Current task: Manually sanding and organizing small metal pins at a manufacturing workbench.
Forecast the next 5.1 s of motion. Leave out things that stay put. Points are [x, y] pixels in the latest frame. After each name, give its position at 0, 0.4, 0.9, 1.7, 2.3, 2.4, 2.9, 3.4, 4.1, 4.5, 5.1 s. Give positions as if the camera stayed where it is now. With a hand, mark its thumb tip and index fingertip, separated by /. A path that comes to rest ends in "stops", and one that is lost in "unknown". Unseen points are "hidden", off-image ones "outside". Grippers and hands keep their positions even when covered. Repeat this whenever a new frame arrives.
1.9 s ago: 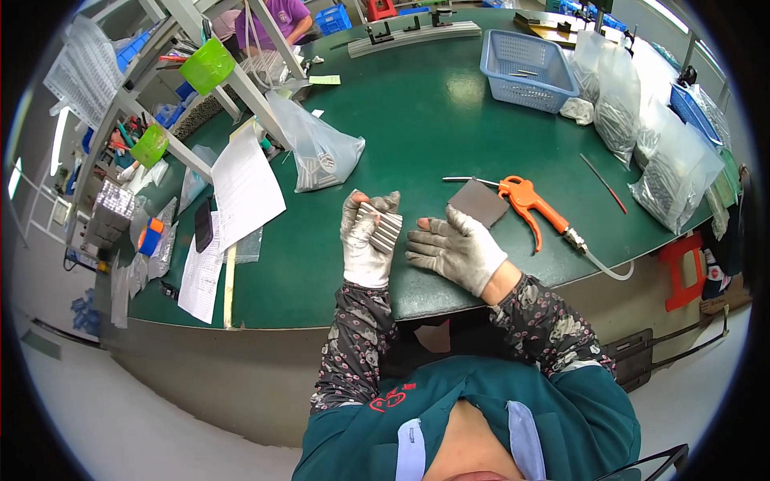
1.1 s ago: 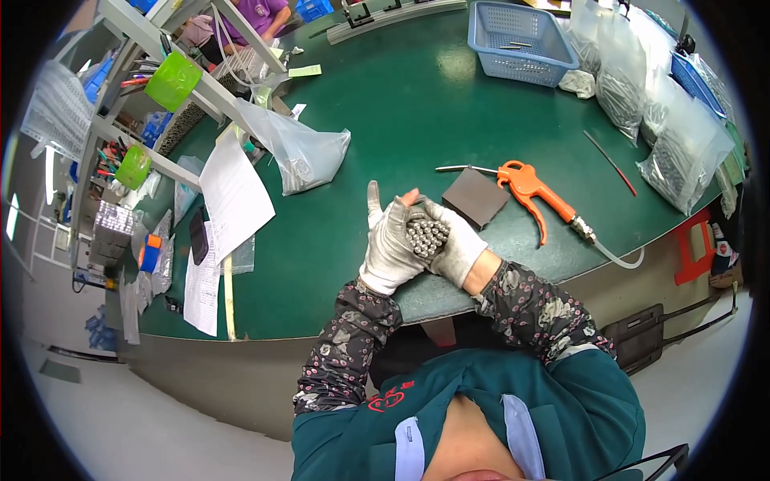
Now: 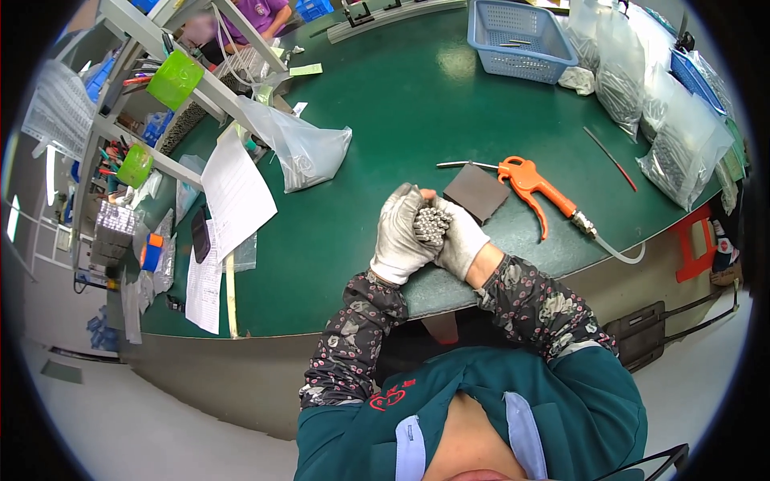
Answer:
bundle of small metal pins: [431, 226] [422, 226] [414, 226] [405, 217] stops
left hand: [443, 224]/[425, 189] [442, 233]/[415, 193] [435, 235]/[411, 193] [423, 226]/[413, 201] [419, 228]/[412, 205] [423, 232]/[414, 207] [423, 232]/[410, 203] [422, 235]/[410, 204] [424, 238]/[411, 202] [425, 240]/[410, 197] [428, 239]/[413, 194]
right hand: [429, 194]/[413, 198] [425, 197]/[410, 198] [419, 205]/[400, 201] [423, 222]/[416, 209] [423, 223]/[415, 212] [423, 222]/[415, 211] [421, 220]/[414, 210] [424, 219]/[416, 211] [431, 218]/[428, 210] [423, 222]/[419, 212] [425, 217]/[421, 207]

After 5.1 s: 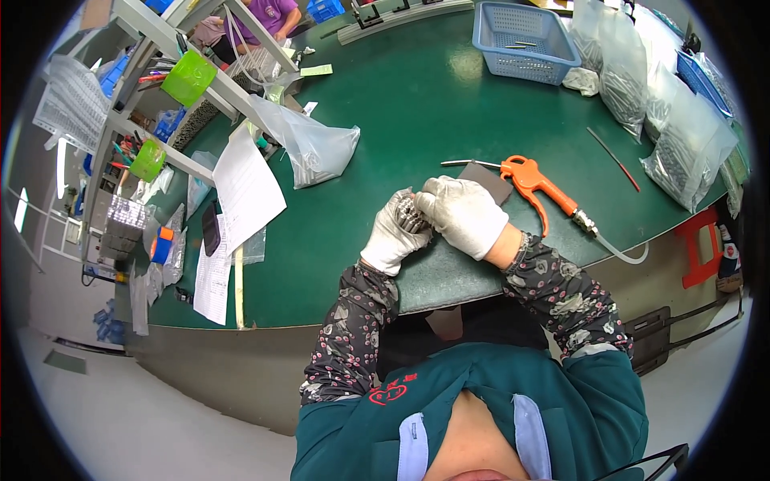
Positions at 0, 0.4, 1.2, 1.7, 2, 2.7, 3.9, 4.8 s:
small metal pin: hidden hidden [431, 191] [446, 185] [455, 181] [473, 174] hidden hidden
left hand: [432, 235]/[419, 191] [435, 234]/[421, 190] [435, 231]/[423, 196] [434, 220]/[429, 193] [445, 227]/[431, 192] [434, 238]/[422, 199] stops
right hand: [428, 213]/[425, 203] [431, 211]/[423, 200] [437, 180]/[441, 176] [406, 217]/[420, 207] [410, 212]/[420, 207] [471, 142]/[464, 148] [430, 200]/[428, 197] [416, 202]/[416, 193]

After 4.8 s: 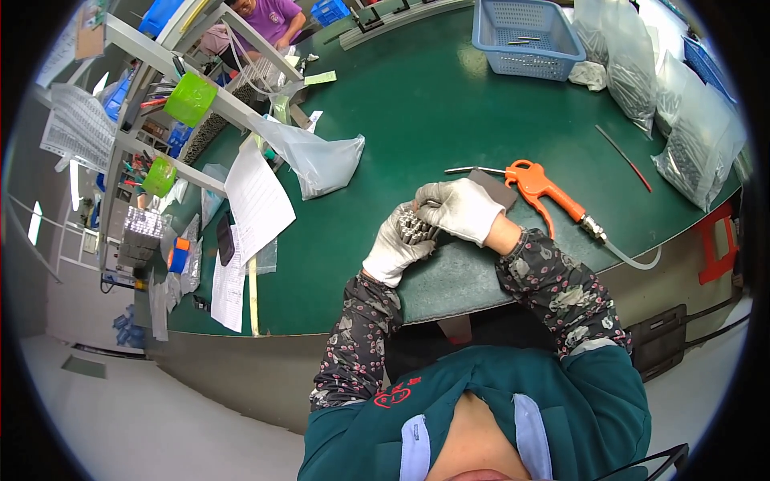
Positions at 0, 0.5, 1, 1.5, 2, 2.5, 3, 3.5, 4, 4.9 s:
bundle of small metal pins: [416, 227] [417, 227] [421, 228] [419, 237] [420, 236] [418, 230] [430, 237] [427, 234] [427, 238] [426, 243]
left hand: [436, 246]/[426, 205] [436, 249]/[429, 206] [437, 252]/[428, 213] [435, 255]/[420, 219] [439, 251]/[424, 217] [440, 246]/[423, 207] [444, 256]/[430, 216] [447, 255]/[428, 209] [454, 262]/[412, 193] [446, 254]/[405, 188]
right hand: [420, 211]/[420, 202] [417, 211]/[417, 203] [506, 64]/[506, 58] [535, 32]/[533, 31] [541, 41]/[537, 38] [461, 249]/[460, 215] [435, 247]/[440, 226] [435, 248]/[438, 222] [430, 255]/[436, 226] [426, 229]/[420, 221]

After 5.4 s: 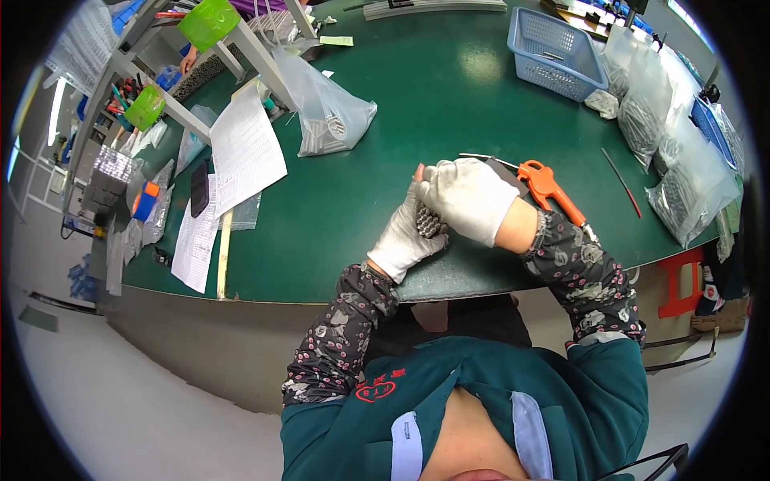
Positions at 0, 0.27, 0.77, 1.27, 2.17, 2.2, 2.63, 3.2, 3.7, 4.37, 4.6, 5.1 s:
left hand: [447, 239]/[417, 165] [444, 240]/[412, 166] [441, 242]/[411, 168] [440, 243]/[410, 169] [447, 251]/[419, 171] [447, 251]/[419, 171] [445, 247]/[416, 169] [446, 242]/[412, 167] [447, 242]/[412, 167] [444, 236]/[402, 160] [447, 236]/[404, 159] [448, 232]/[413, 162]
right hand: [438, 201]/[434, 187] [437, 200]/[434, 190] [569, 54]/[571, 49] [562, 69]/[559, 59] [436, 238]/[433, 213] [436, 238]/[433, 214] [434, 233]/[432, 210] [435, 227]/[430, 206] [438, 230]/[430, 206] [438, 225]/[434, 201] [439, 223]/[435, 201] [442, 216]/[438, 205]

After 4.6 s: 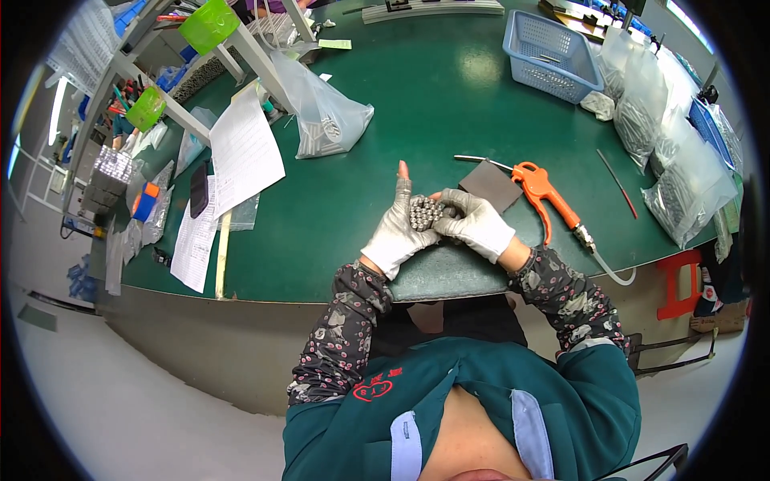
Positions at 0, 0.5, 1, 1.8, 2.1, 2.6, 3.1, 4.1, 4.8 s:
left hand: [443, 237]/[400, 162] [444, 234]/[409, 164] [442, 230]/[414, 163] [443, 231]/[412, 165] [444, 235]/[421, 173] [440, 238]/[407, 171] [437, 242]/[394, 169] [445, 235]/[395, 163] [444, 231]/[405, 165]
right hand: [434, 224]/[430, 202] [437, 218]/[433, 207] [437, 207]/[438, 197] [432, 218]/[431, 210] [444, 204]/[440, 191] [438, 216]/[431, 208] [580, 60]/[585, 58] [422, 204]/[414, 193] [425, 204]/[418, 191]

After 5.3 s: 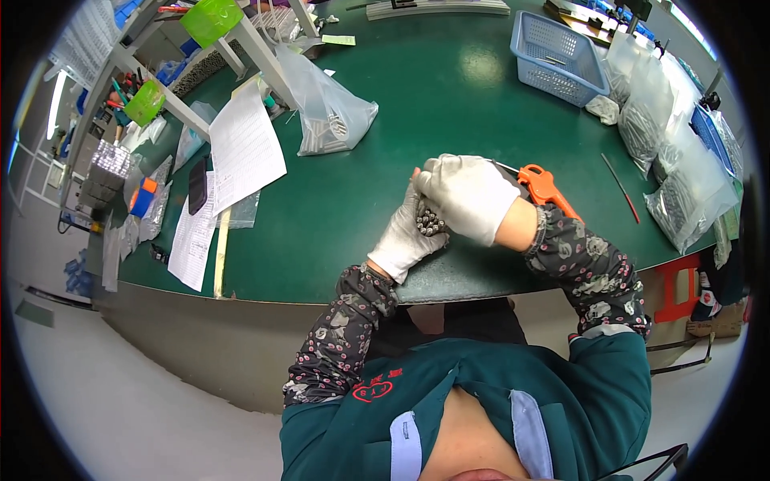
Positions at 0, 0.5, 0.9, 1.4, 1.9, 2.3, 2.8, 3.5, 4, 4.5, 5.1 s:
small metal pin: hidden hidden hidden hidden hidden hidden hidden hidden [428, 206] [568, 56] hidden
left hand: [449, 229]/[422, 169] [446, 245]/[416, 172] [442, 248]/[418, 173] [441, 245]/[414, 169] [440, 249]/[412, 169] [441, 246]/[410, 168] stops
right hand: [436, 196]/[434, 184] [538, 59]/[536, 54] [590, 79]/[591, 74] [457, 235]/[452, 201] [432, 234]/[429, 211] [428, 235]/[429, 212] [427, 230]/[428, 209] [435, 206]/[436, 202] [431, 217]/[439, 212] [580, 58]/[576, 62] [483, 176]/[476, 161]

